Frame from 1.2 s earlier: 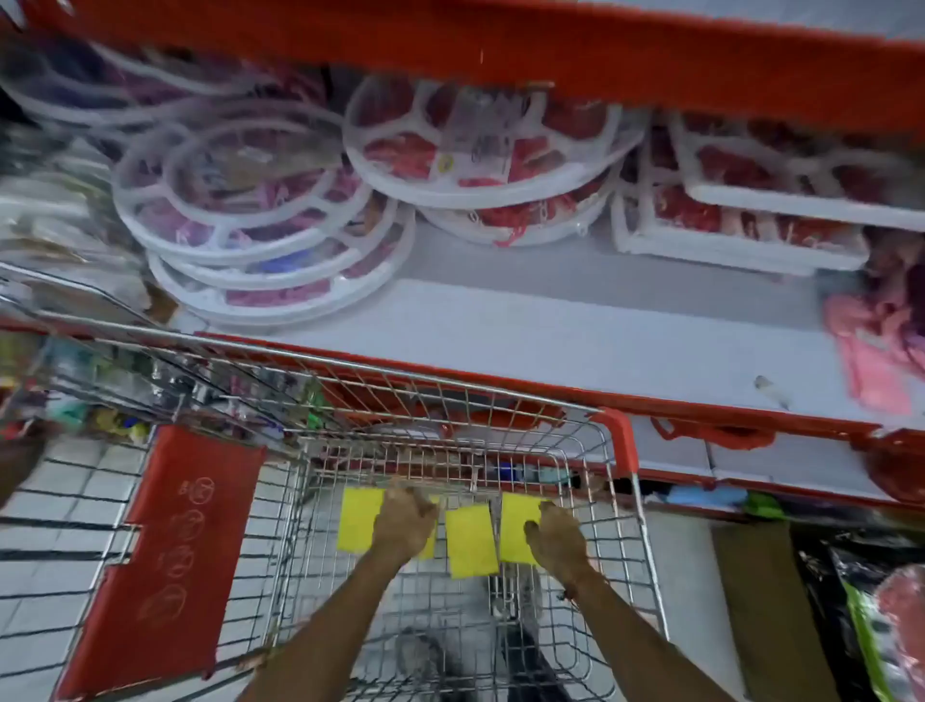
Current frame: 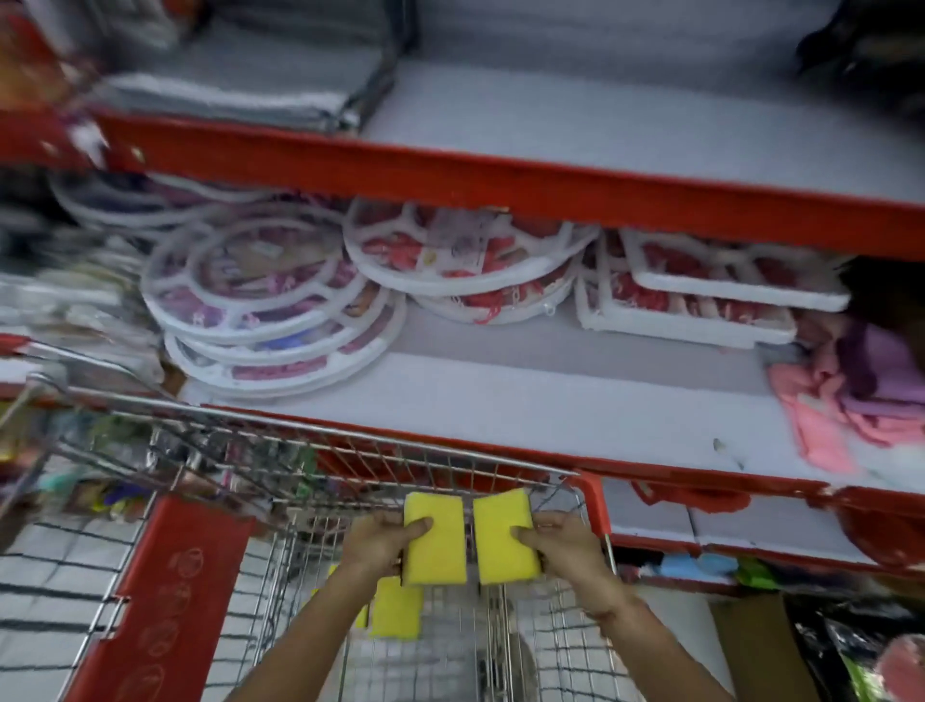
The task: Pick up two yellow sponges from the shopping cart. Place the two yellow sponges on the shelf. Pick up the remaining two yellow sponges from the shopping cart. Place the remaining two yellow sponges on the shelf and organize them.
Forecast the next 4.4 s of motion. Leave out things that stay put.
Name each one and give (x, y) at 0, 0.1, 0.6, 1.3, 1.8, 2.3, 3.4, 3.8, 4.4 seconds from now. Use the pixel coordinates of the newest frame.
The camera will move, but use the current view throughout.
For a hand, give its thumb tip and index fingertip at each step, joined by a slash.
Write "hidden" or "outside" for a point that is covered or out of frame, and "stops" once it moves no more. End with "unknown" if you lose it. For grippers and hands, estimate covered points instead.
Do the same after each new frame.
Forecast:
yellow sponge: (435, 538) (437, 512) (496, 251) (537, 133) (529, 142) stops
yellow sponge: (504, 536) (512, 514) (611, 257) (621, 139) (621, 147) stops
yellow sponge: (348, 599) (348, 599) (348, 599) (348, 599) (348, 599) (348, 599) (358, 601) (352, 556) (460, 382)
yellow sponge: (396, 606) (396, 606) (396, 606) (396, 606) (396, 606) (396, 606) (398, 600) (416, 553) (554, 391)
left hand: (430, 524)/(412, 537) (433, 495)/(413, 504) (483, 217)/(457, 237) (531, 106)/(492, 119) (509, 80)/(501, 92) (399, 378)/(408, 385) (360, 583)/(341, 601) (351, 546)/(325, 559) (450, 358)/(434, 375)
right hand: (515, 540)/(517, 532) (524, 515)/(525, 508) (644, 243)/(625, 255) (633, 122)/(646, 139) (654, 84)/(652, 96) (479, 390)/(470, 396) (401, 593)/(417, 603) (427, 549)/(435, 549) (578, 366)/(565, 375)

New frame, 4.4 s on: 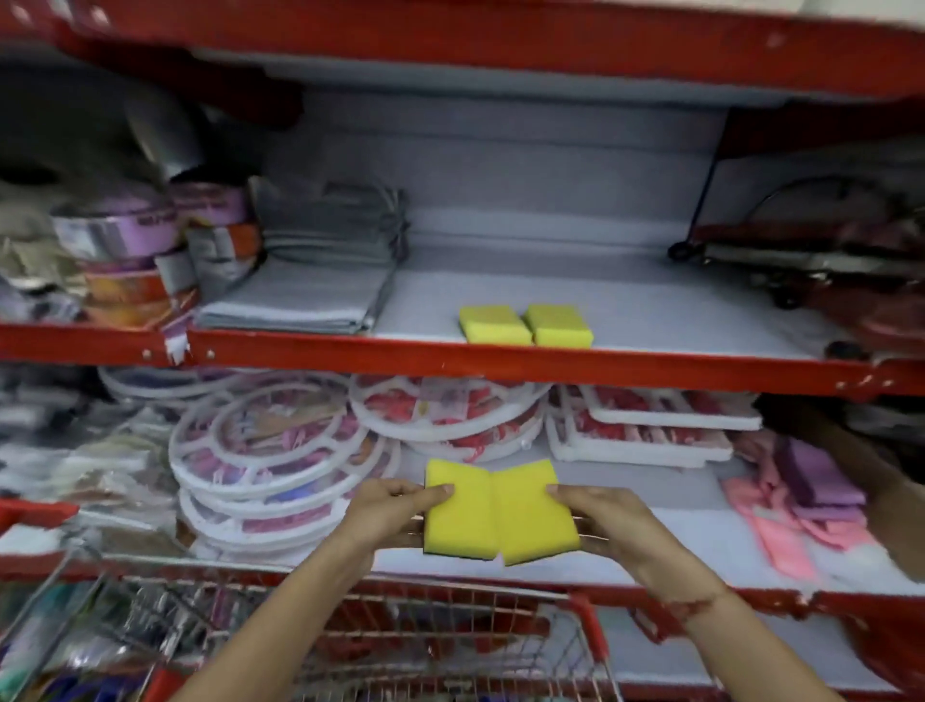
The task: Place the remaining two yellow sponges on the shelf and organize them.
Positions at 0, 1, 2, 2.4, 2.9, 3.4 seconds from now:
yellow sponge: (460, 510) (665, 315) (656, 324) (656, 324) (631, 330) (618, 333)
yellow sponge: (533, 511) (716, 318) (707, 329) stops
left hand: (451, 490)/(437, 507) (644, 298)/(611, 289) (525, 325)/(518, 310) (534, 320)/(523, 301) (555, 327)/(547, 312) (554, 327)/(548, 312)
right hand: (550, 489)/(542, 498) (704, 315)/(710, 323) (551, 332)/(545, 319) (577, 305)/(570, 304) (629, 330)/(624, 338) (666, 308)/(657, 319)

